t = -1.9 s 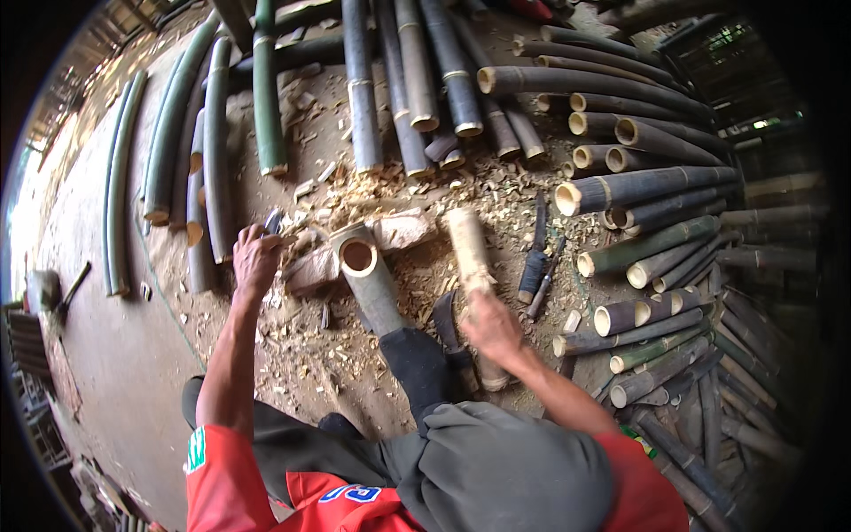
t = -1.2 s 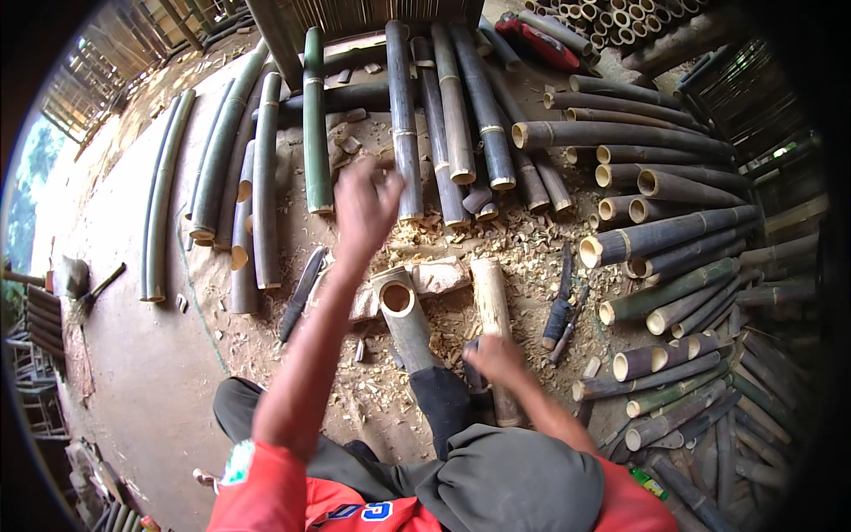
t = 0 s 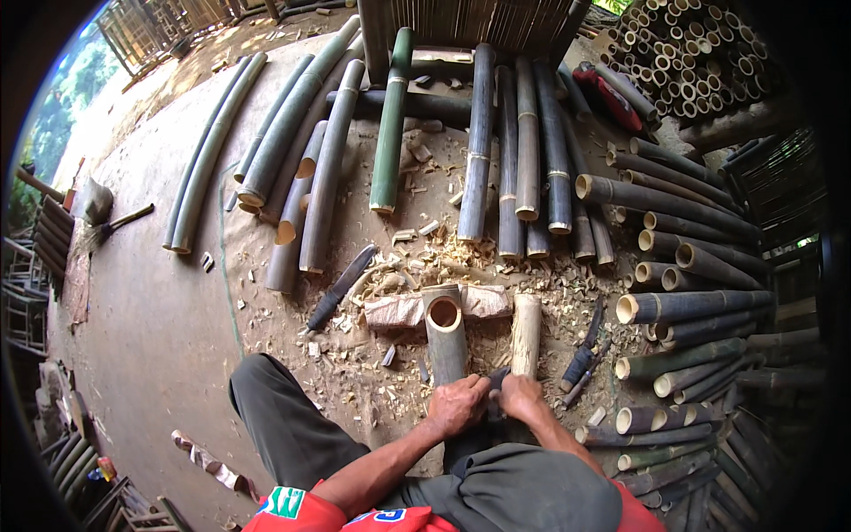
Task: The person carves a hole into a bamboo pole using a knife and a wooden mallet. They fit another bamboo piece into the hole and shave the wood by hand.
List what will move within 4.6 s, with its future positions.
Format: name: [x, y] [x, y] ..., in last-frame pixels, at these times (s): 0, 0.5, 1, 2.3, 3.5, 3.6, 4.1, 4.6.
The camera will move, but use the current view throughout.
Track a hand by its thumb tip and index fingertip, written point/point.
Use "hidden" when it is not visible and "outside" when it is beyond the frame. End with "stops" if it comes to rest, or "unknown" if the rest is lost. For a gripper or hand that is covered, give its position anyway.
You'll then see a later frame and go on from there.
broad hooked knife with wrapped handle: [497, 388] [498, 402] [488, 338] [455, 329] [404, 361] [408, 345] [422, 361] [475, 363]
left hand: [485, 399]/[484, 388] [487, 398]/[482, 391] [543, 397]/[567, 367] [515, 339]/[512, 270] [370, 385]/[367, 376] [373, 361]/[370, 356] [398, 398]/[387, 381] [502, 403]/[463, 400]
right hand: [495, 392]/[507, 393] [495, 405]/[506, 404] [505, 366]/[495, 356] [511, 343]/[501, 326] [437, 344]/[415, 357] [435, 340]/[412, 348] [446, 339]/[428, 356] [465, 336]/[464, 356]

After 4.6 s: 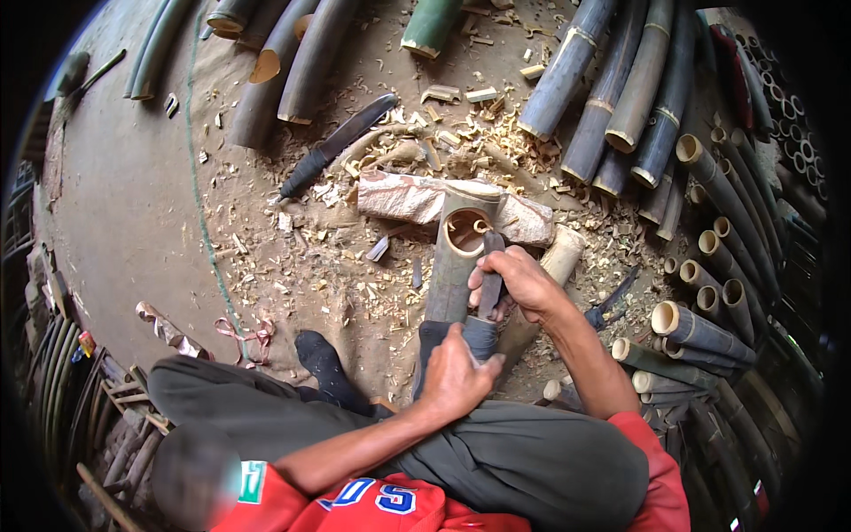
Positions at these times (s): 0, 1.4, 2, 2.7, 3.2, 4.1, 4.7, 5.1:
broad hooked knife with wrapped handle: [485, 313] [384, 258] [397, 238] [474, 245] [430, 276] [404, 265] [497, 274] [489, 221]
left hand: [496, 360]/[453, 330] [354, 295]/[337, 270] [347, 255]/[343, 234] [419, 239]/[420, 227] [369, 272]/[363, 270] [363, 297]/[353, 280] [473, 373]/[507, 348] [549, 249]/[595, 191]
right hand: [484, 262]/[474, 286] [427, 234]/[414, 233] [440, 227]/[425, 219] [471, 224]/[456, 218] [450, 257]/[420, 258] [443, 234]/[419, 245] [479, 302]/[470, 292] [541, 230]/[553, 204]

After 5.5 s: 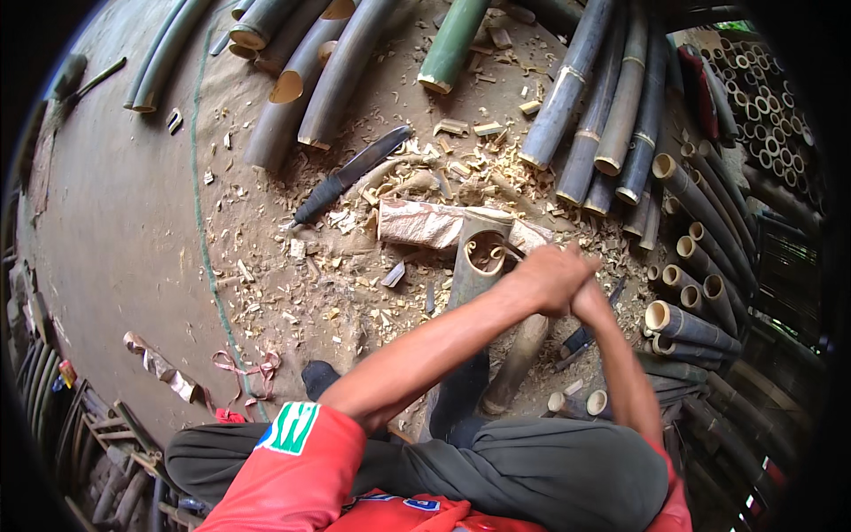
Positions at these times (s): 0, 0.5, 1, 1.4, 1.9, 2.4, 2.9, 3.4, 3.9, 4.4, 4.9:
broad hooked knife with wrapped handle: [513, 253] [589, 172] [513, 278] [503, 278] [527, 340] [493, 273] [437, 267] [493, 337] [462, 269] [506, 291] [494, 241]
left hand: [557, 296]/[589, 262] [534, 226]/[527, 151] [567, 294]/[594, 208] [563, 299]/[575, 229] [515, 333]/[551, 301] [511, 332]/[515, 249] [391, 258]/[388, 246] [504, 368]/[474, 349] [413, 280]/[413, 273] [511, 384]/[518, 360] [554, 255]/[584, 193]
right hand: [541, 265]/[546, 255] [521, 214]/[517, 191] [555, 296]/[543, 273] [544, 297]/[540, 274] [501, 310]/[498, 295] [498, 288]/[473, 285] [463, 264]/[429, 261] [494, 294]/[489, 322] [483, 251]/[454, 252] [489, 317]/[479, 307] [539, 232]/[541, 216]

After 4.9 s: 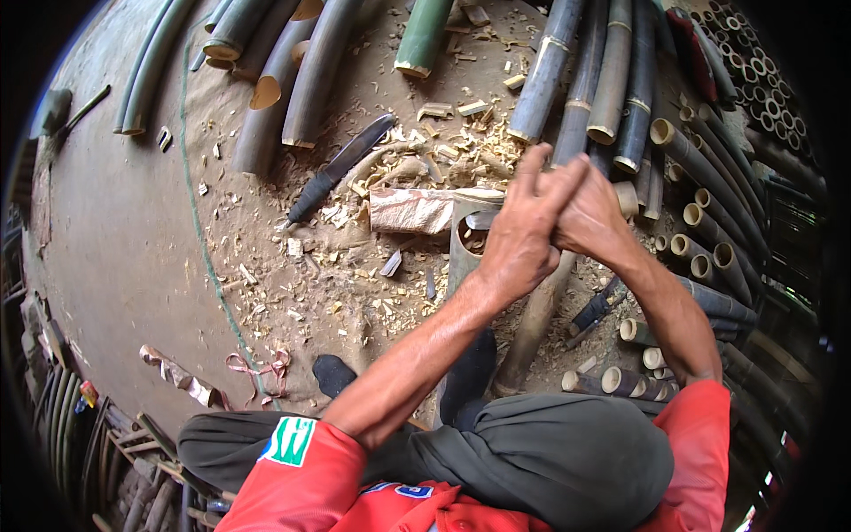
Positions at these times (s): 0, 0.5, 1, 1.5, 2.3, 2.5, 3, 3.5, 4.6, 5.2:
broad hooked knife with wrapped handle: [487, 219] [533, 182] [584, 142] [561, 327] [511, 335] [496, 306] [431, 296] [484, 320] [428, 242] [480, 265]
left hand: [549, 230]/[575, 162] [560, 277]/[597, 240] [526, 196]/[496, 127] [538, 313]/[574, 248] [501, 322]/[552, 282] [474, 358]/[463, 270] [389, 313]/[386, 288] [504, 357]/[472, 339] [403, 265]/[393, 234] [505, 368]/[520, 335]
right hand: [534, 207]/[535, 191] [541, 242]/[546, 221] [502, 178]/[503, 175] [508, 309]/[498, 276] [472, 305]/[473, 268] [500, 280]/[470, 275] [467, 265]/[437, 273] [492, 267]/[487, 294] [456, 224]/[434, 223] [485, 304]/[471, 306]

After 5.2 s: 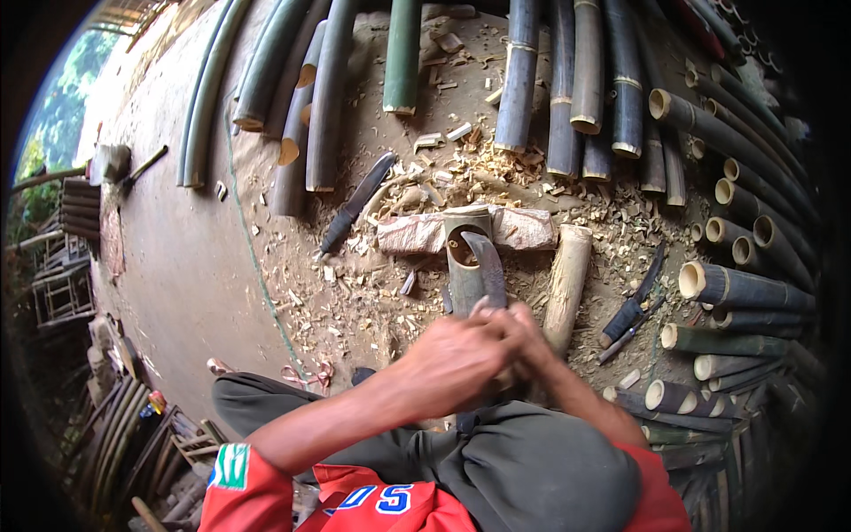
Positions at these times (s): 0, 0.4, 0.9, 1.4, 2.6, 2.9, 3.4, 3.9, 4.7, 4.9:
wooden club mallet: [564, 298] [564, 298] [564, 298] [564, 298] [564, 298] [564, 298] [564, 298] [640, 336] [586, 287] [650, 301]
broad hooked knife with wrapped handle: [491, 279] [491, 231] [480, 240] [530, 343] [611, 271] stops
narrow metal chisel: [629, 331] [629, 331] [629, 331] hidden [632, 333] [585, 371] [533, 296] [529, 261] [523, 225] [530, 191]
left hand: [494, 374]/[507, 341] [541, 245]/[564, 179] [533, 245]/[519, 173] [491, 327]/[527, 299] [516, 317]/[534, 297] [553, 360]/[601, 338] [556, 318]/[557, 296] [571, 280]/[558, 264] [548, 242]/[541, 241] [573, 206]/[550, 208]
right hand: [486, 315]/[475, 318] [536, 228]/[540, 208] [526, 230]/[525, 222] [500, 313]/[494, 294] [615, 346]/[613, 354] [602, 373]/[581, 378] [533, 358]/[567, 349] [580, 405]/[604, 369] [551, 387]/[595, 329] [596, 381]/[634, 327]

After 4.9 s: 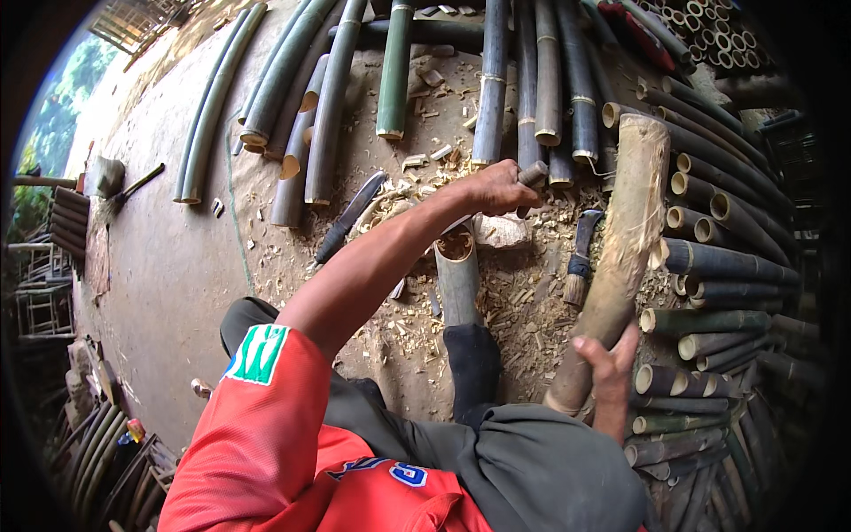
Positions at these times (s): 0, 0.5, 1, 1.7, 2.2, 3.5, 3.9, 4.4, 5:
wooden club mallet: [617, 266] [562, 195] [523, 206] [316, 203] [383, 235] [346, 253] [369, 219] [393, 186] [510, 164]
narrow metal chisel: [503, 190] [506, 187] [446, 228] [366, 244] hidden hidden hidden [399, 234] [502, 233]
left hand: [539, 198]/[520, 204] [532, 213]/[522, 212] [490, 212]/[487, 204] [405, 200]/[407, 202] [449, 209]/[440, 189] [431, 220]/[428, 201] [493, 219]/[488, 207] [453, 192]/[451, 201] [527, 220]/[511, 227]
right hand: [582, 340]/[608, 295] [573, 275]/[592, 221] [557, 313]/[584, 227] [426, 253]/[374, 177] [485, 260]/[450, 199] [465, 300]/[416, 212] [503, 291]/[476, 212] [487, 269]/[463, 179] [552, 276]/[569, 201]

